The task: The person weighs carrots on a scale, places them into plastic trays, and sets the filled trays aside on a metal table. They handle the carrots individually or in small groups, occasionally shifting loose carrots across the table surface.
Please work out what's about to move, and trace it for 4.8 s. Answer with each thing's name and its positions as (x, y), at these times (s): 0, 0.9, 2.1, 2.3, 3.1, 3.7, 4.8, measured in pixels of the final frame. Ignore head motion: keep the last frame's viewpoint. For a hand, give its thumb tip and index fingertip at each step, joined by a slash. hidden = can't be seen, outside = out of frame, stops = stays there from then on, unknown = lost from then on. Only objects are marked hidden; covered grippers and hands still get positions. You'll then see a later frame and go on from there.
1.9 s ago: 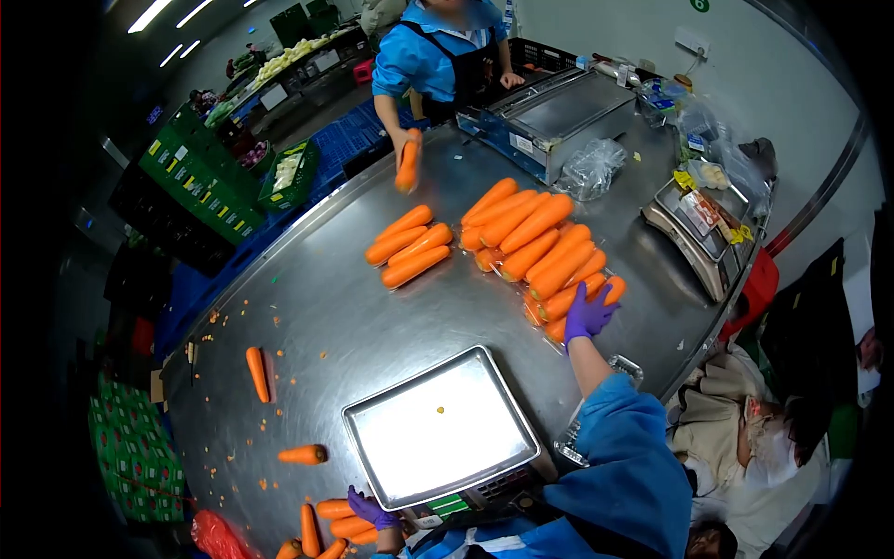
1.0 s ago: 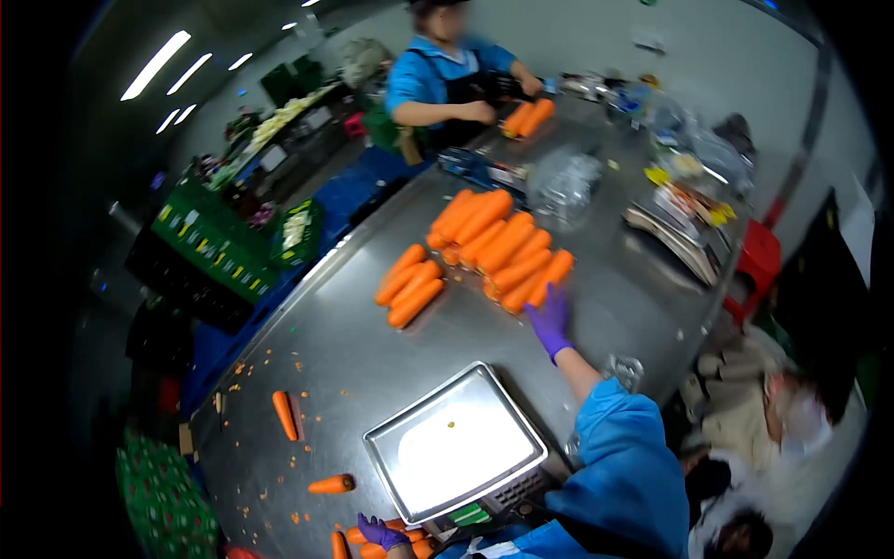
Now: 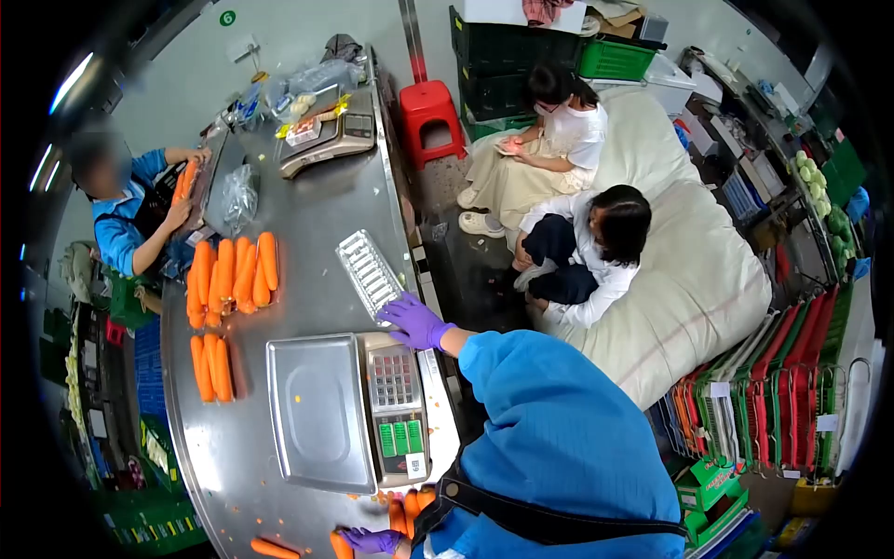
clear plastic tray: (370, 275) (370, 275) (323, 437) (321, 460) (327, 443) stops
carrot: (392, 533) (392, 533) (394, 532) (388, 532) (313, 445) (311, 448) (308, 429)
carrot: (342, 545) (342, 545) (342, 545) (342, 545) (346, 550) (312, 474) (318, 459)
right hand: (392, 333)/(379, 314) (390, 329)/(379, 315) (350, 409)/(320, 424) (348, 457)/(311, 456) (333, 439)/(306, 419) (311, 415)/(303, 414) (348, 451)/(286, 447)

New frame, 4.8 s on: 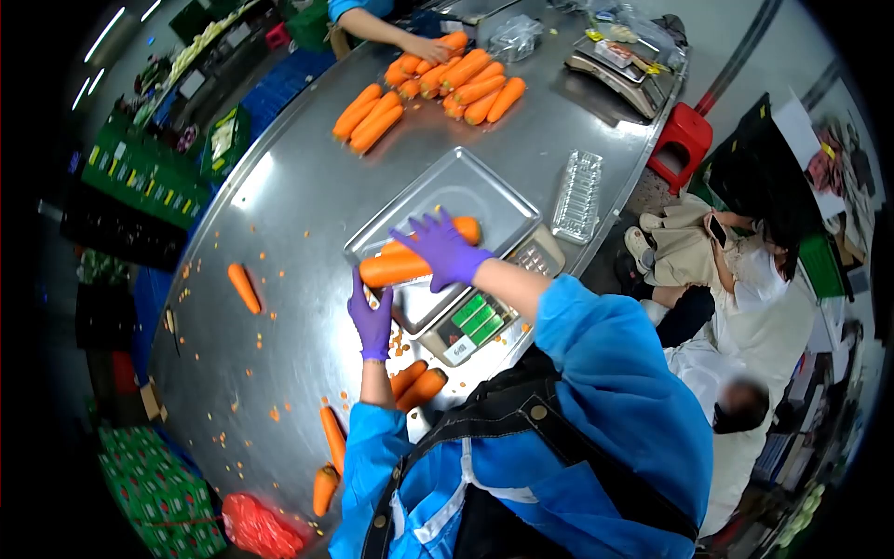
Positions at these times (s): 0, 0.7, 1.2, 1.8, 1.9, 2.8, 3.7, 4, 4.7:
clear plastic tray: (419, 261) (479, 160) (533, 121) stops
clear plastic tray: (577, 196) (577, 196) (577, 196) (580, 188) (577, 187) (575, 192) (420, 267) (430, 255) (435, 257)
carrot: (433, 238) (489, 136) (528, 111) stops
carrot: (405, 266) (466, 167) (531, 127) stops
carrot: (244, 286) (244, 286) (244, 286) (244, 287) (243, 290) (282, 343) (396, 292) (441, 252) (441, 249)
left hand: (389, 289)/(359, 268) (348, 350)/(326, 347) (357, 344)/(336, 342) (264, 300)/(251, 312) (262, 296)/(248, 309) (316, 346)/(300, 324) (390, 325)/(378, 298) (418, 269)/(420, 245) (386, 421)/(371, 409)
right hand: (435, 285)/(394, 230) (491, 177)/(452, 139) (540, 130)/(512, 110) (576, 213)/(571, 182) (572, 222)/(569, 197) (571, 240)/(570, 234) (484, 251)/(460, 255) (505, 232)/(476, 210) (494, 238)/(473, 218)

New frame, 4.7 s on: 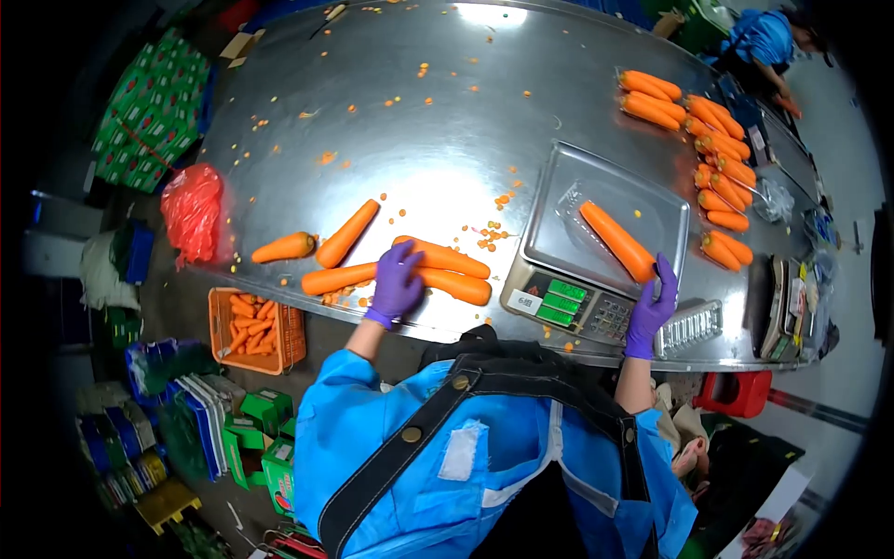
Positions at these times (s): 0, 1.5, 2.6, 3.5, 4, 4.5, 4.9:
clear plastic tray: (608, 238) (623, 241) (737, 244) (728, 231) stops
carrot: (619, 240) (640, 238) (746, 238) (735, 224) stops
carrot: (349, 277) (617, 235) (733, 244) (726, 234) stops
carrot: (348, 233) (348, 233) (348, 233) (348, 233) (348, 233) (382, 234) (392, 259)
carrot: (284, 247) (284, 247) (284, 247) (281, 247) (299, 236) (343, 220) (364, 234)
left hand: (414, 273)/(418, 252) (485, 206)/(484, 176) (455, 215)/(444, 184) (314, 238)/(286, 231) (314, 245)/(311, 245) (376, 247)/(359, 238) (391, 276)/(374, 258)
right hand: (653, 284)/(664, 259) (658, 295)/(670, 275) (729, 247)/(735, 205) (665, 343)/(679, 334) (654, 337)/(662, 329) stops

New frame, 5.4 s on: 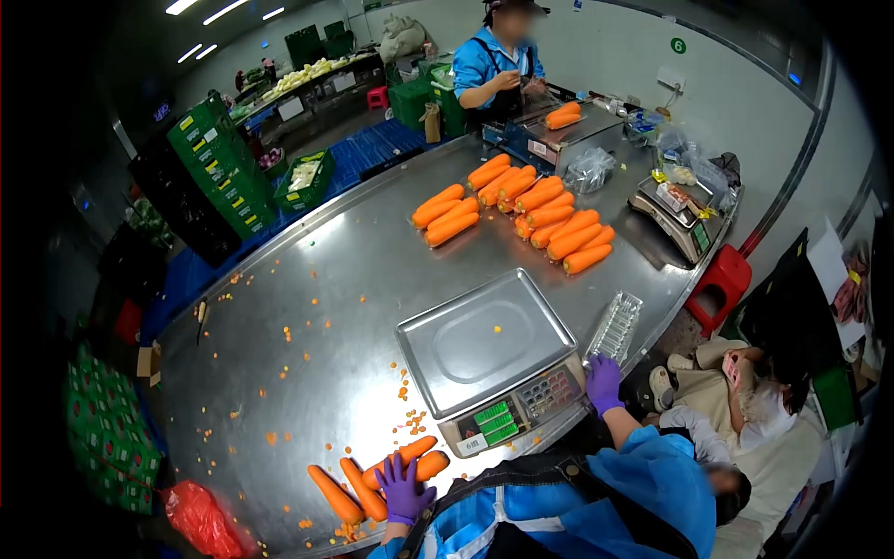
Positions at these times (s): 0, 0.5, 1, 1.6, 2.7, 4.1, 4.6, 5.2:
clear plastic tray: (613, 330) (615, 329) (616, 331) (615, 333) (465, 375) (467, 366) stops
carrot: (423, 470) (422, 469) (425, 469) (391, 459) (462, 365) (455, 355) stops
left hand: (430, 486)/(413, 461) (432, 479)/(418, 457) (444, 472)/(432, 446) (387, 467)/(355, 446) (440, 372)/(425, 355) (402, 477)/(387, 456) (372, 465)/(343, 460) (354, 465)/(340, 455)
right hand: (591, 371)/(590, 357) (592, 371)/(592, 366) (589, 367)/(588, 356) (606, 357)/(604, 354) (514, 372)/(501, 341) (540, 389)/(520, 376) (540, 392)/(519, 382) unknown

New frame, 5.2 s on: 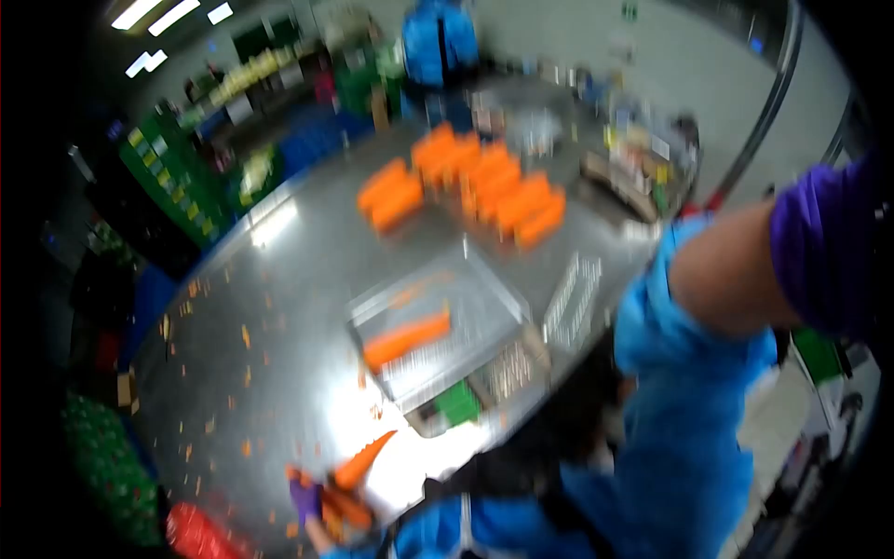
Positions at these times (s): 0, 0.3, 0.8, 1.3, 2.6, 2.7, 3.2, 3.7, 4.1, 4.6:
clear plastic tray: (416, 352) (416, 352) (416, 352) (420, 346) (437, 298) (451, 256) (506, 182) stops
carrot: (335, 500) (321, 487) (366, 378) (416, 347) (441, 306) (453, 262) (517, 182) stops
carrot: (314, 491) (314, 491) (314, 491) (314, 491) (314, 491) (314, 491) (314, 491) (317, 493) (310, 462) (384, 454)
carrot: (407, 340) (407, 340) (407, 340) (405, 334) (417, 294) (435, 247) (492, 179) (483, 195) stops
left hand: (322, 462)/(307, 453) (296, 481)/(287, 477) (324, 374)/(329, 367) (391, 360)/(380, 348) (340, 410)/(337, 403) (338, 409)/(335, 403) (336, 400)/(334, 394) (323, 505)/(303, 515) (329, 476)/(298, 472) (380, 471)/(360, 444)

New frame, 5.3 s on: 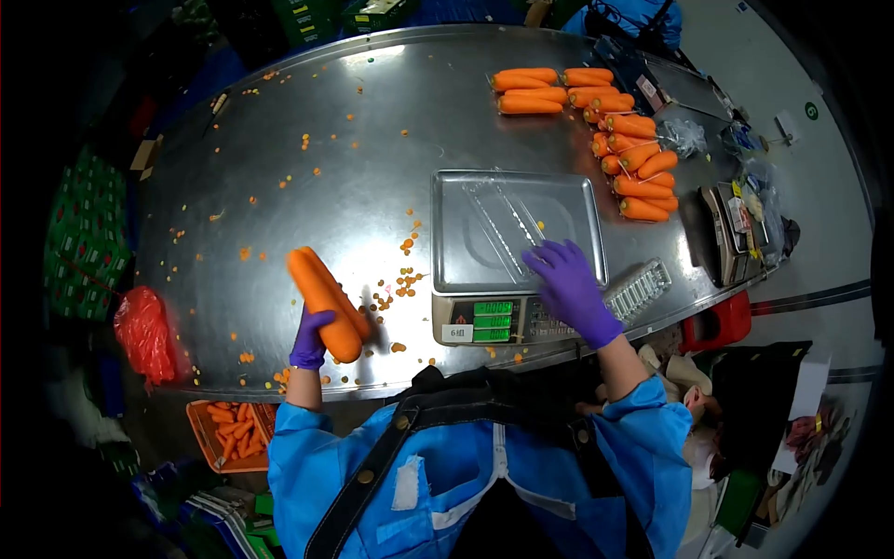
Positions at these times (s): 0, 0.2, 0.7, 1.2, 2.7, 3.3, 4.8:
clear plastic tray: (506, 226) (508, 231) (508, 231) (501, 243) (493, 246) (500, 250) (503, 240)
carrot: (323, 303) (360, 313) (370, 327) (394, 278) (494, 234) (495, 221) (506, 219)
carrot: (344, 303) (390, 293) (519, 224) (501, 246) (542, 218) (504, 256) (504, 243)
left hand: (333, 313)/(325, 270) (341, 313)/(374, 258) (361, 317)/(374, 292) (400, 276)/(408, 248) (442, 234)/(436, 204) (449, 229)/(448, 198) (480, 221)/(469, 189)
right hand: (536, 289)/(521, 257) (433, 334)/(426, 289) (524, 262)/(542, 224) (536, 264)/(538, 221) (556, 250)/(569, 226) (525, 285)/(541, 249) (521, 266)/(546, 204)

